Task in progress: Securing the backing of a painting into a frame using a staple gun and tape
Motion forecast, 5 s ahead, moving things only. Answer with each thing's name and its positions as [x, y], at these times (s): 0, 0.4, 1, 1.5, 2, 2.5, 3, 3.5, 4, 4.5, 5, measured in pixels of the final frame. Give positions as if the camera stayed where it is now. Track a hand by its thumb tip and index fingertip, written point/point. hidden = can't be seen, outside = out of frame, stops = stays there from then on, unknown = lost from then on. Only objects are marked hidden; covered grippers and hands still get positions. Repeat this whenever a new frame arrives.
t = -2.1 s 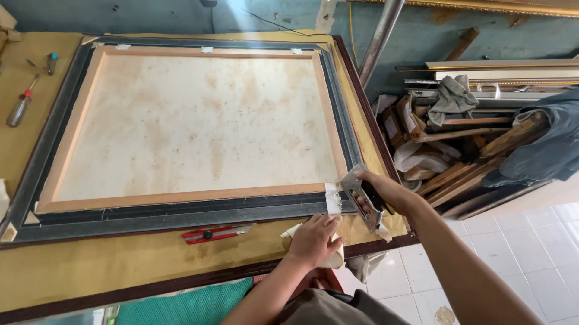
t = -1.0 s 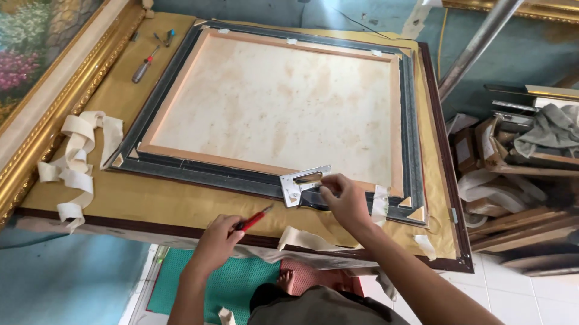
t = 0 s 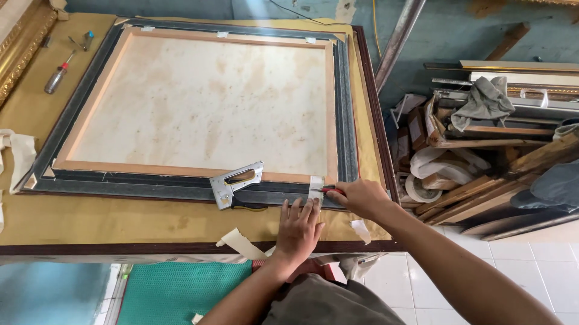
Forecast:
silver staple gun: [235, 185] [235, 185] [235, 185] [235, 185] [230, 185] [249, 179] [235, 179] [210, 169] [204, 164] [211, 149] [195, 170]
red utility knife: [331, 190] [330, 190] [352, 190] [316, 200] [320, 197] stops
short white canvas tape strip: [258, 251] [257, 253] [256, 252] [250, 229] [217, 225] [220, 225] [221, 226] [223, 217] [223, 216] [215, 214] [215, 217]
left hand: [322, 224]/[318, 201] [322, 223]/[319, 201] [313, 218]/[316, 205] [233, 194]/[237, 193] [193, 197]/[182, 188] [198, 178]/[192, 177] [198, 179]/[194, 182] [195, 178]/[193, 181] [195, 179]/[193, 182] [183, 186]/[181, 193] [178, 192]/[178, 201]
right hand: [329, 192]/[340, 196] [327, 192]/[339, 195] [346, 192]/[360, 195] [320, 207]/[322, 193] [240, 215]/[230, 185] [235, 190]/[243, 183] [209, 179]/[228, 190] [168, 166]/[201, 174] [177, 169]/[209, 177] [189, 150]/[205, 156] [154, 171]/[189, 178]

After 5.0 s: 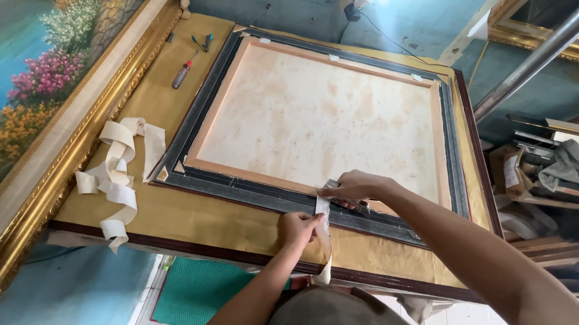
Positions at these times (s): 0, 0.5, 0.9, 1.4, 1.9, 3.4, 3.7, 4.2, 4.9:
silver staple gun: [344, 197] [328, 187] [348, 193] [340, 213] [336, 216] [335, 216] [334, 216] [333, 210] [234, 198]
short white canvas tape strip: [324, 238] [323, 239] [322, 239] [326, 243] [325, 243] [324, 242] [325, 243] [325, 245] [319, 218]
left hand: [322, 214]/[316, 222] [320, 215]/[314, 224] [318, 218]/[313, 229] [318, 219]/[317, 227] [321, 222]/[318, 229] [316, 221]/[317, 230] [317, 221]/[318, 230] [318, 221]/[318, 234] [305, 221]/[303, 230]
right hand: [318, 194]/[340, 204] [313, 190]/[340, 204] [335, 178]/[344, 197] [330, 208]/[333, 222] [315, 199]/[334, 223] [319, 203]/[333, 220] [309, 194]/[330, 216] [306, 190]/[328, 212] [231, 228]/[235, 197]

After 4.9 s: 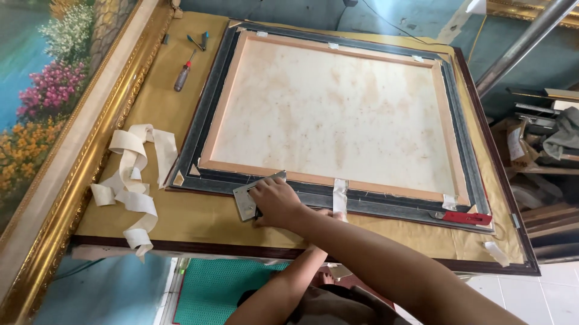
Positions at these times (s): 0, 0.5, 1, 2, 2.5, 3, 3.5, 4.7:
short white canvas tape strip: [339, 208] [345, 231] [346, 235] [340, 227] stops
left hand: [325, 212]/[325, 221] [338, 214]/[335, 223] [341, 206]/[329, 193] stops
right hand: [257, 226]/[257, 195] [396, 197]/[394, 191] [350, 192]/[348, 188] [343, 193]/[341, 190] [345, 197]/[343, 194] [343, 194]/[341, 189] [338, 194]/[337, 190] [361, 195]/[369, 197]

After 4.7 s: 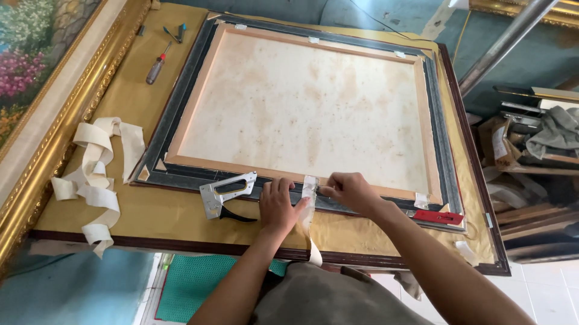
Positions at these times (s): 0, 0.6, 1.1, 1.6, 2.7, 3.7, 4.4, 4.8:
silver staple gun: [226, 195] [226, 195] [226, 195] [226, 195] [226, 195] [232, 186] [253, 183] [242, 178]
red utility knife: [436, 217] [432, 218] [360, 189] [320, 193] [370, 204] [388, 208] stops
short white canvas tape strip: [307, 222] [315, 232] [314, 237] [312, 241] [308, 237] [206, 233] [195, 227] [186, 218]
left hand: [305, 202]/[292, 189] [329, 216]/[319, 203] [316, 222]/[318, 203] [315, 224]/[316, 206] [298, 211]/[302, 211] [207, 206]/[200, 200] [182, 194]/[188, 197] [178, 170]/[186, 177]
right hand: [327, 192]/[335, 194] [437, 232]/[430, 211] [362, 197]/[357, 189] [324, 199]/[330, 196] [372, 214]/[375, 200] [229, 229]/[223, 196] [242, 187]/[242, 185] [226, 175]/[233, 181]

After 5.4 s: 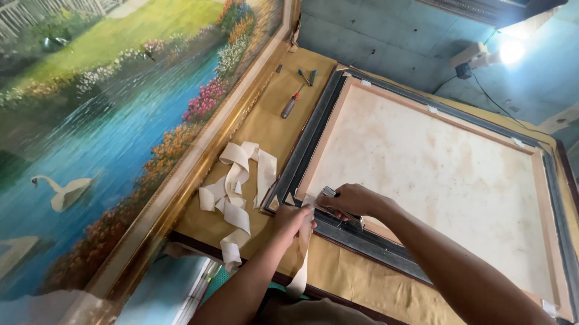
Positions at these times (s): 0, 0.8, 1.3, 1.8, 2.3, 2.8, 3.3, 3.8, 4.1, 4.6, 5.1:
silver staple gun: [338, 206] [336, 204] [352, 192] [324, 201] [321, 193] [313, 193] [310, 191] [348, 200] stops
left hand: [311, 205]/[311, 216] [310, 207]/[309, 219] [308, 207]/[307, 220] [307, 208]/[306, 221] [308, 208]/[307, 222] [308, 209]/[307, 219] [306, 210]/[305, 219] [296, 204]/[292, 204] [306, 197]/[309, 200] [315, 198]/[313, 201] [312, 201]/[312, 200]
right hand: [317, 201]/[336, 214] [312, 187]/[335, 210] [348, 185]/[352, 191] [294, 194]/[321, 207] [308, 200]/[326, 203] [308, 201]/[326, 199] [308, 199]/[322, 198] [339, 221]/[349, 197] stops

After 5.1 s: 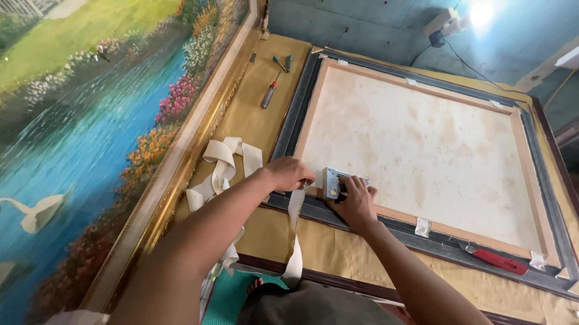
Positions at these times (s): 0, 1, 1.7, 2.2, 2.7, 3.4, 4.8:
left hand: [304, 186]/[303, 184] [304, 182]/[305, 186] [307, 187]/[309, 193] [303, 185]/[303, 188] [310, 186]/[311, 184] [305, 187]/[308, 187] [302, 200]/[283, 198]

